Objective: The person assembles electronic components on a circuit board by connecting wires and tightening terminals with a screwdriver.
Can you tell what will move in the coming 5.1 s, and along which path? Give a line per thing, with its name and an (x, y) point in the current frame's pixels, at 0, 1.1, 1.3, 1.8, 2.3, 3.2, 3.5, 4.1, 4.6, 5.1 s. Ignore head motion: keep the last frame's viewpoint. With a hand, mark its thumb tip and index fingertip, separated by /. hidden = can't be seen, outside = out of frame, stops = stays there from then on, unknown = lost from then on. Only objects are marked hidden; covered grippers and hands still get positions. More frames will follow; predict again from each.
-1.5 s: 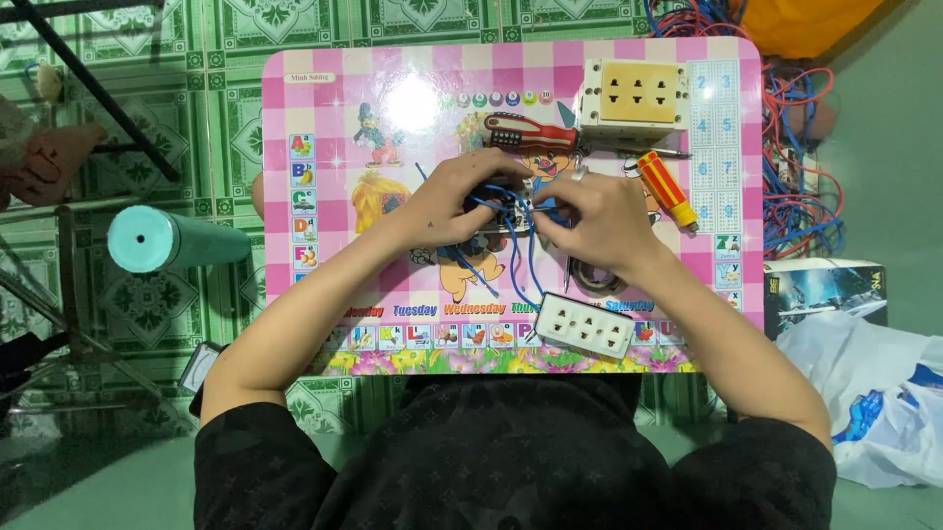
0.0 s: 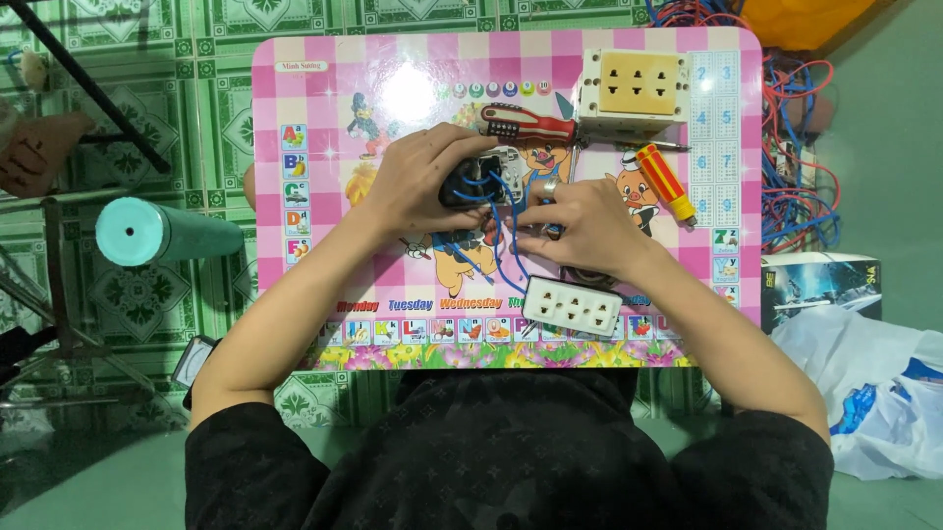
open socket module with blue wires: (483, 178) (481, 177) (481, 177) (481, 177) (481, 177) (497, 179) (502, 188) (507, 201) (503, 206) (498, 205)
left hand: (494, 209)/(495, 141) (482, 232)/(488, 234) (489, 240)/(496, 236) (501, 240)/(507, 234) (504, 219)/(503, 220) (484, 216)/(502, 136) (507, 231)/(512, 158) (521, 225)/(521, 172) (518, 223)/(517, 187) (504, 211)/(516, 187)
right hand: (515, 239)/(522, 228) (563, 196)/(552, 201) (561, 197)/(549, 201) (557, 198)/(545, 199) (518, 231)/(501, 231) (543, 185)/(546, 185) (539, 186)/(541, 187) (539, 199)/(540, 203) (538, 200)/(533, 210) (542, 206)/(530, 202)

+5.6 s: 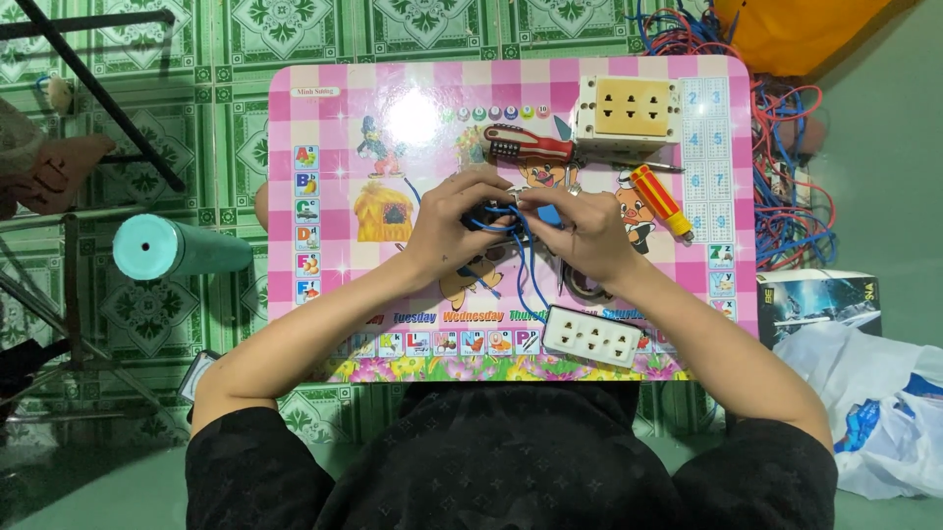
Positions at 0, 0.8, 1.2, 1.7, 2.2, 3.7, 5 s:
left hand: (515, 216)/(513, 197) (504, 225)/(513, 198) (508, 225)/(515, 203) (502, 232)/(506, 217) (501, 233)/(510, 218) (501, 231)/(510, 211) (508, 223)/(513, 213)
right hand: (529, 213)/(520, 200) (512, 213)/(544, 201) (507, 213)/(549, 203) (569, 217)/(561, 207) (550, 201)/(537, 211) (534, 203)/(523, 214) (533, 211)/(531, 223)

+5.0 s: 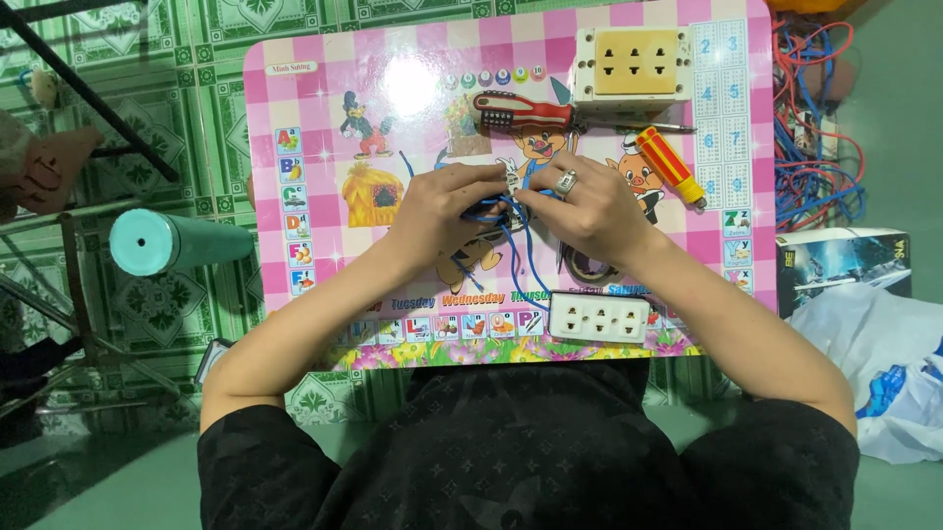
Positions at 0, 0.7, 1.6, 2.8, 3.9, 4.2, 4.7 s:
open socket module with blue wires: (500, 202) (496, 196) (484, 204) (485, 202) (485, 200) (482, 202) (473, 203)
right hand: (529, 185)/(526, 198) (534, 183)/(517, 188) (519, 197)/(513, 194) (531, 186)/(519, 187) (530, 192)/(519, 189) (531, 192)/(519, 187) (568, 155)/(559, 150)

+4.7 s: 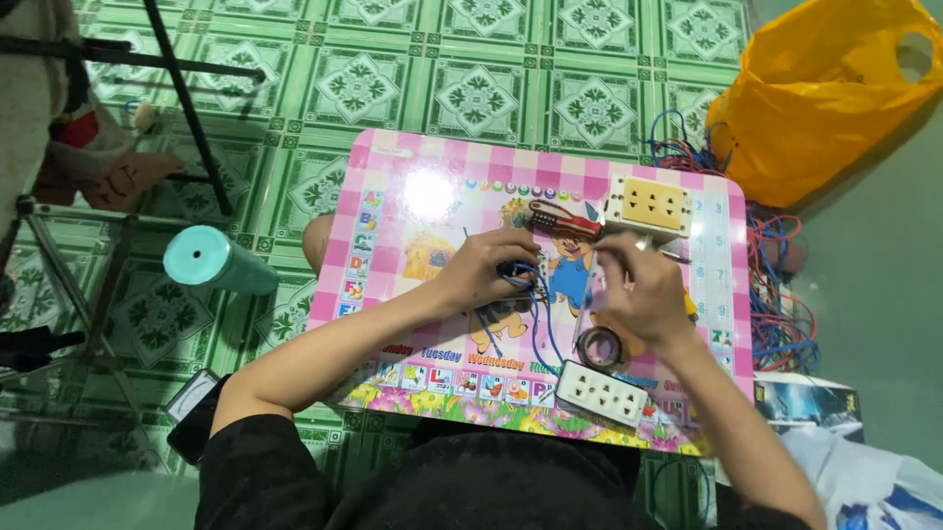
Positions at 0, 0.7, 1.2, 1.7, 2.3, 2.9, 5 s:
small green-handled screwdriver: hidden (624, 266) (676, 118) (666, 130) (657, 153) (672, 151) (706, 105)
right hand: (600, 257)/(593, 251) (610, 223)/(602, 247) (685, 54)/(657, 43) (624, 91)/(652, 57) (622, 106)/(629, 99) (675, 93)/(682, 51) (692, 31)/(726, 24)

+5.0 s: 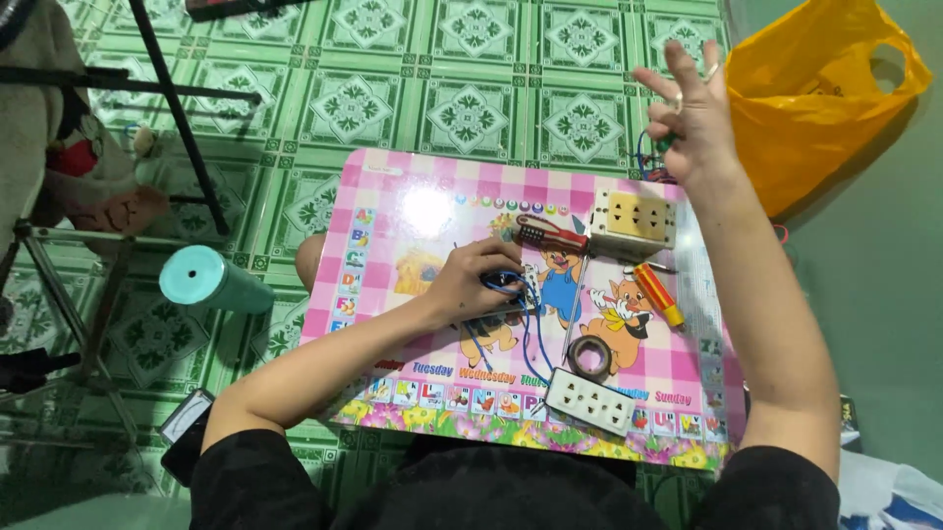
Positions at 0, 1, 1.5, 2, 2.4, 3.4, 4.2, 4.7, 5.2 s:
small green-handled screwdriver: (684, 118) (601, 255) hidden hidden hidden hidden hidden hidden hidden
right hand: (665, 49)/(700, 41) (612, 262)/(603, 254) (551, 296)/(547, 290) (558, 292)/(552, 289) (563, 286)/(551, 285) (566, 286)/(548, 282) (563, 286)/(550, 288) (550, 288)/(547, 286) (548, 290)/(547, 285)

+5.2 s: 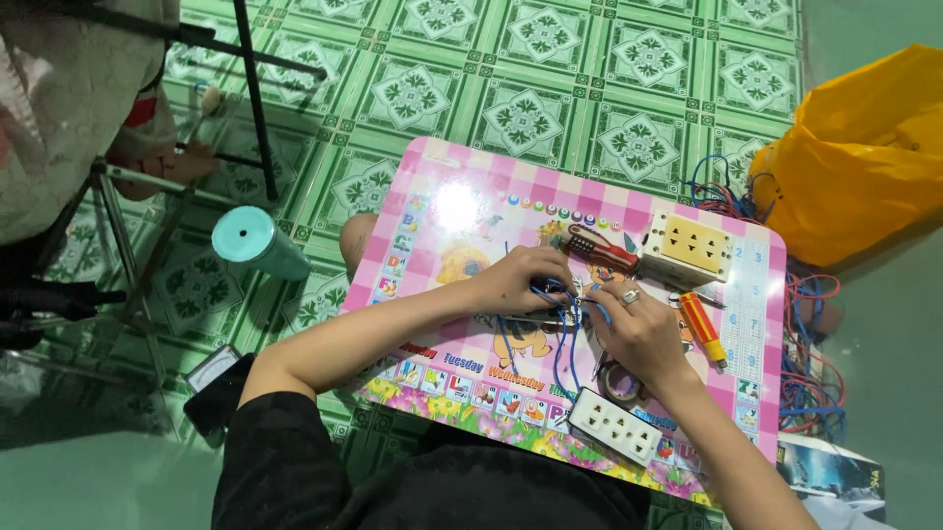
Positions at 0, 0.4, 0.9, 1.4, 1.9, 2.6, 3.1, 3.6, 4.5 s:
small green-handled screwdriver: hidden hidden hidden hidden hidden (622, 301) (623, 306) (622, 297) (643, 270)
right hand: (589, 300)/(589, 296) (589, 295)/(592, 299) (590, 295)/(591, 298) (595, 295)/(587, 295) (602, 301)/(590, 294) (600, 300)/(594, 298) (604, 303)/(592, 298) (596, 301)/(592, 294) (667, 249)/(653, 254)

